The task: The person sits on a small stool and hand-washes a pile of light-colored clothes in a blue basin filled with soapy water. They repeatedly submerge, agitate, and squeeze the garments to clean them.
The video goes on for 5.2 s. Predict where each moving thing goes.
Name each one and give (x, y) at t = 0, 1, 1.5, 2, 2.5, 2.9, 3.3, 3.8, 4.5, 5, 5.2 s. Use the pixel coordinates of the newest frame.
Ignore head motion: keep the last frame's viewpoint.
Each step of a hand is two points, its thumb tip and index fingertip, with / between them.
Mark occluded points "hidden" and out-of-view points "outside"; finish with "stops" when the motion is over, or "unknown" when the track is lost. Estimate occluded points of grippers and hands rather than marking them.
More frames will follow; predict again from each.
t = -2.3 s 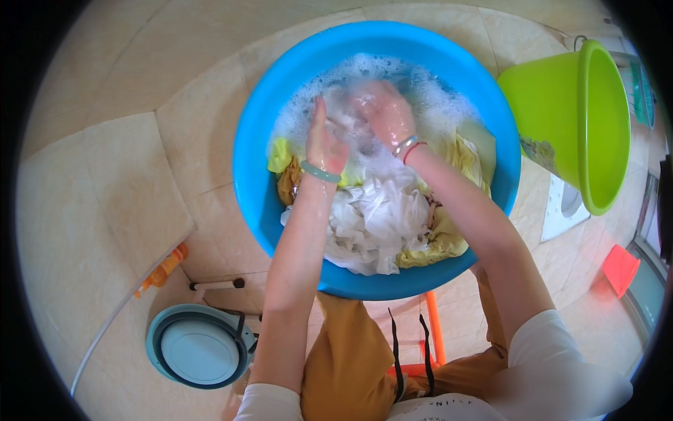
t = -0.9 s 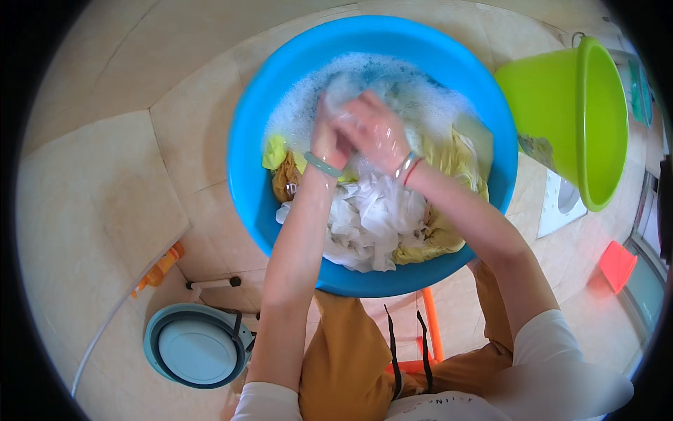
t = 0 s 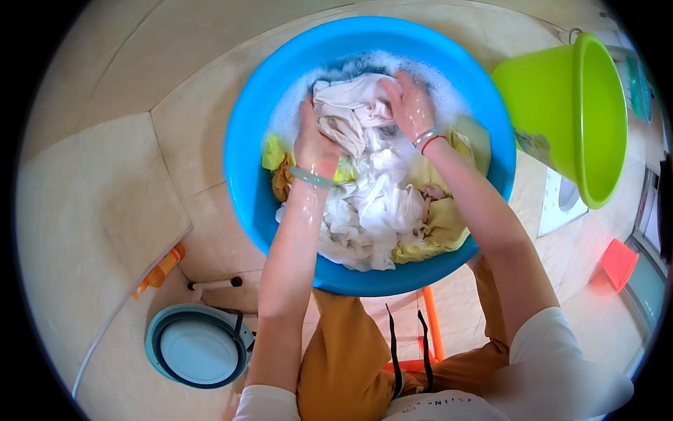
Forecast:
small pale pink garment: (353, 105) (356, 112) (357, 115) (350, 132) (352, 114) (360, 108) (354, 134) (352, 107) (357, 147) (413, 148) (413, 138)
left hand: (310, 99)/(329, 91) (318, 106)/(337, 107) (325, 105)/(331, 96) (323, 101)/(355, 102) (311, 105)/(329, 97) (315, 106)/(330, 101) (323, 109)/(358, 103) (311, 93)/(319, 86) (336, 112)/(352, 108) (392, 134)/(409, 117) (372, 132)/(390, 120)
right hand: (390, 85)/(395, 80) (311, 126)/(316, 130) (390, 109)/(387, 101) (298, 205)/(314, 198) (380, 76)/(384, 81) (367, 101)/(366, 89) (298, 200)/(316, 196) (387, 76)/(391, 78) (372, 165)/(369, 154) (432, 117)/(404, 89) (415, 117)/(415, 81)

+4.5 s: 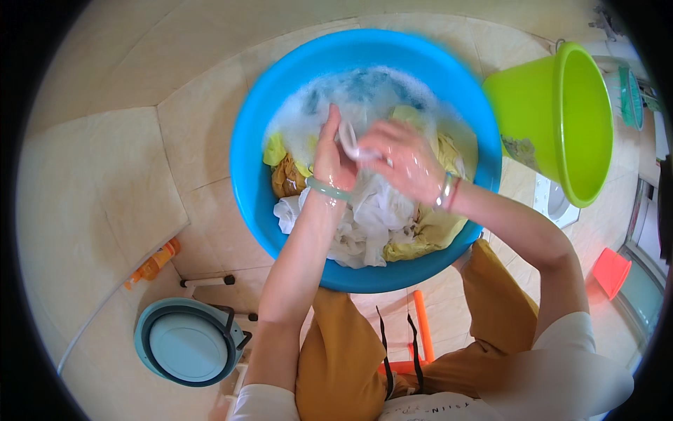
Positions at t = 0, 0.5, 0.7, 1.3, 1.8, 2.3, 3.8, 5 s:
small pale pink garment: (355, 145) (407, 143) (407, 136) (385, 176) (371, 164) (359, 153) (612, 158) hidden
left hand: (337, 112)/(352, 110) (389, 130)/(404, 117) (370, 129)/(387, 121) (350, 127)/(372, 116) (352, 132)/(373, 125) (345, 130)/(370, 126) (628, 199)/(619, 125) (570, 88)/(560, 96)
right hand: (368, 161)/(366, 150) (424, 114)/(401, 91) (410, 115)/(411, 84) (362, 181)/(375, 168) (348, 173)/(368, 175) (359, 140)/(364, 135) (618, 175)/(608, 143) (596, 139)/(581, 120)

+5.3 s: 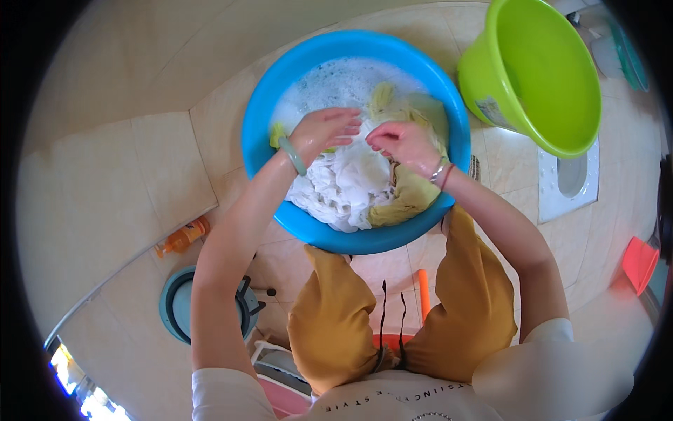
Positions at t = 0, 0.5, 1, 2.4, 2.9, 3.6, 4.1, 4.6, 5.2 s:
large white garment: (360, 172) (350, 175) (356, 153) (347, 128) (350, 151) (323, 115) (327, 161) (348, 144) (323, 118)
left hand: (350, 114)/(357, 112) (334, 167)/(336, 145) (329, 183)/(345, 167) (321, 118)/(320, 106) (335, 111)/(321, 82) (309, 87)/(322, 75) (298, 107)/(311, 96) (313, 100)/(315, 101) (305, 90)/(328, 87)
right hand: (375, 142)/(370, 141) (357, 167)/(364, 164) (397, 93)/(379, 52) (398, 51)/(391, 42) (350, 107)/(348, 88) (285, 172)/(288, 167) (292, 108)/(301, 110) (361, 100)/(358, 87) (282, 173)/(285, 164)

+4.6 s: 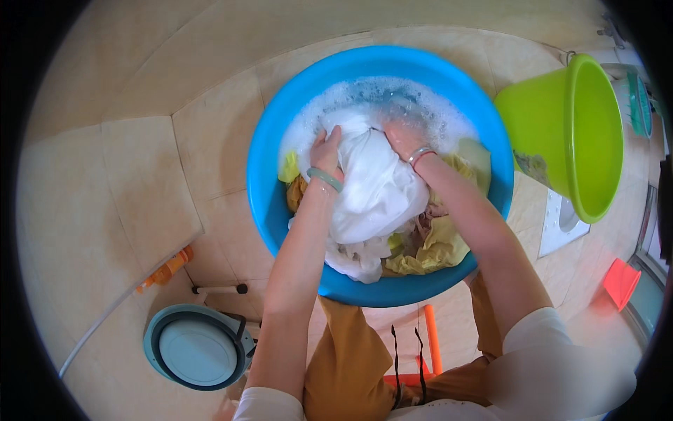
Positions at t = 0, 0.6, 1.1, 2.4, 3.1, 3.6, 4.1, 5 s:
large white garment: (373, 181) (375, 164) (374, 205) (389, 185) (373, 203) (373, 176) (377, 171) (384, 174)
left hand: (337, 124)/(333, 124) (343, 117)/(373, 118) (334, 140)/(353, 130) (348, 125)/(365, 121) (337, 140)/(357, 144) (331, 128)/(336, 123) (349, 117)/(371, 112) (330, 136)/(343, 143)
right hand: (388, 128)/(385, 113) (314, 228)/(322, 220) (342, 135)/(351, 141) (369, 113)/(377, 115) (344, 167)/(355, 159) (381, 124)/(377, 108) (333, 225)/(323, 215) (331, 181)/(338, 180)

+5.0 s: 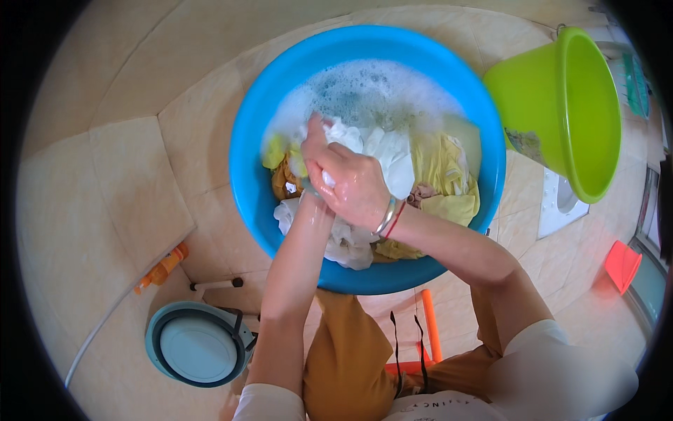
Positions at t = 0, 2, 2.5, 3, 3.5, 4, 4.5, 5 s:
left hand: (319, 120)/(331, 127) (324, 101)/(348, 102) (334, 129)/(341, 127) (348, 109)/(348, 106) (330, 110)/(359, 110) (370, 163)/(356, 144) (344, 104)/(337, 106) (327, 101)/(351, 101)
right hand: (318, 164)/(325, 164) (318, 203)/(332, 189) (363, 109)/(368, 111) (368, 100)/(380, 95) (300, 185)/(315, 179) (370, 114)/(381, 129) (371, 107)/(373, 103) (304, 190)/(319, 182)

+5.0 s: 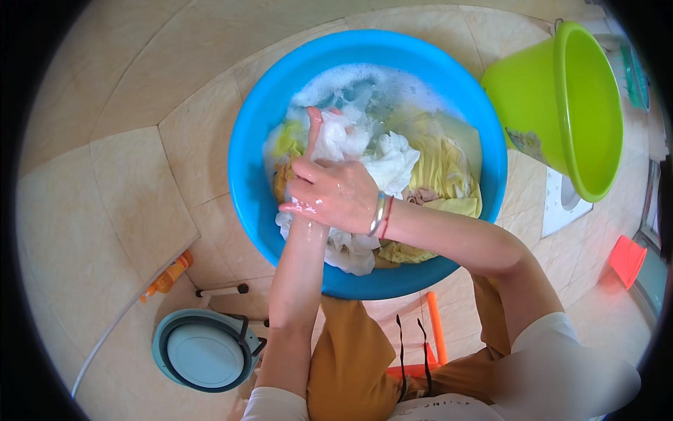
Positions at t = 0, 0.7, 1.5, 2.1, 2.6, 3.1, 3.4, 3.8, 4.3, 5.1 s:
large white garment: (365, 153) (354, 160) (380, 158) (364, 156) (362, 149) (364, 147) (364, 151) (365, 153) (365, 170) (314, 128)
left hand: (314, 111)/(339, 109) (324, 122)/(314, 108) (325, 125)/(350, 126) (324, 113)/(333, 109) (318, 105)/(342, 121) (320, 114)/(332, 105) (323, 113)/(329, 106) (318, 109)/(345, 112) (319, 130)/(337, 126) (261, 127)/(276, 106)
right hand: (295, 204)/(310, 194) (364, 123)/(363, 116) (294, 168)/(301, 170) (370, 109)/(374, 104) (289, 202)/(302, 198) (376, 93)/(385, 95) (373, 104)/(378, 106) (290, 213)/(302, 207) (346, 100)/(353, 106) (366, 138)/(364, 99)

